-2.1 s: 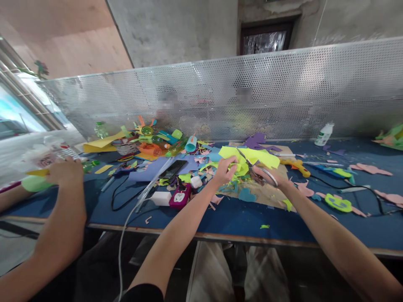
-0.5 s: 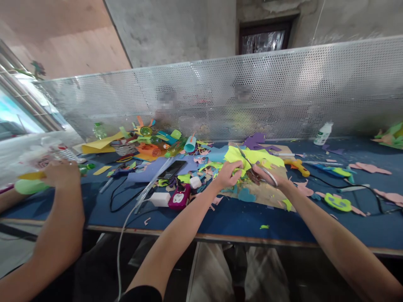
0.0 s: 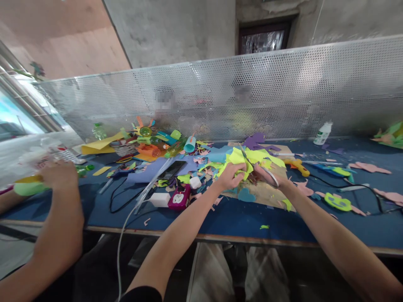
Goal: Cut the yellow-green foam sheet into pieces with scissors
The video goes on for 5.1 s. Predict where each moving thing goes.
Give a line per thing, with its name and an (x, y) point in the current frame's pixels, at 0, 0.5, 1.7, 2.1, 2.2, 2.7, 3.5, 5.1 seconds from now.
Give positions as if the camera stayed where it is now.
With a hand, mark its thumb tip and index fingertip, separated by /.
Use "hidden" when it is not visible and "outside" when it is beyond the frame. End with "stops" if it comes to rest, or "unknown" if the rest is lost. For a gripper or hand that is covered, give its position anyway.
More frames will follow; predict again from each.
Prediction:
metal scissors: (255, 167) (254, 163) (256, 158) (256, 159) (254, 160) (253, 161) (251, 167) (249, 167)
left hand: (245, 175)/(241, 176) (241, 164)/(238, 169) (227, 150)/(228, 154) (242, 156)/(241, 156) (242, 156)/(242, 155) (245, 159)/(245, 159) (237, 155)/(236, 159) (235, 153)/(235, 155)

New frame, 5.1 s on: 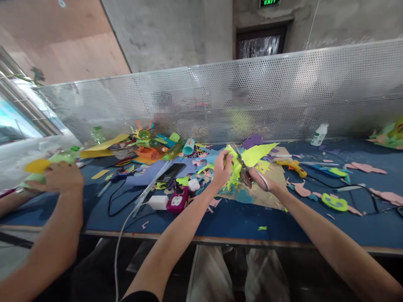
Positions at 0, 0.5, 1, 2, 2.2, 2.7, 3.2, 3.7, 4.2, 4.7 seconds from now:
metal scissors: (247, 169) (248, 169) (255, 163) (267, 151) (276, 154) (279, 149) (265, 149) (260, 158) (268, 154) (260, 158)
large yellow-green foam sheet: (254, 154) (253, 152) (253, 150) (223, 147) (225, 157) (215, 159) stops
small yellow-green foam piece: hidden hidden (237, 162) (193, 149) (186, 147) (236, 159) (236, 159) (242, 162) stops
left hand: (232, 155)/(232, 157) (235, 157)/(236, 160) (239, 159)/(239, 163) (191, 148)/(194, 149) (184, 147)/(187, 148) (241, 155)/(241, 157) (240, 156)/(240, 159) (247, 164)/(245, 164) (242, 166)/(237, 157) (244, 168)/(241, 163)

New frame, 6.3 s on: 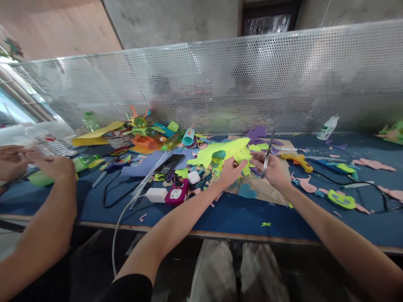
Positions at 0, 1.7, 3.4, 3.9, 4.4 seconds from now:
metal scissors: (267, 157) (256, 171) (254, 167) stops
right hand: (252, 161)/(251, 156) (246, 171)/(254, 171) (247, 173)/(252, 175) stops

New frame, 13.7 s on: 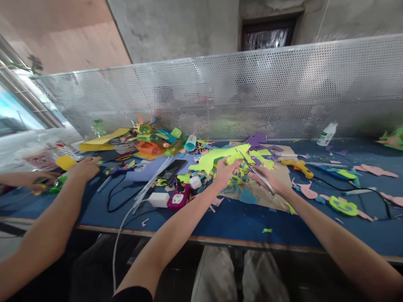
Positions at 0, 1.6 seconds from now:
right hand: (249, 174)/(252, 177) (243, 179)/(243, 179)

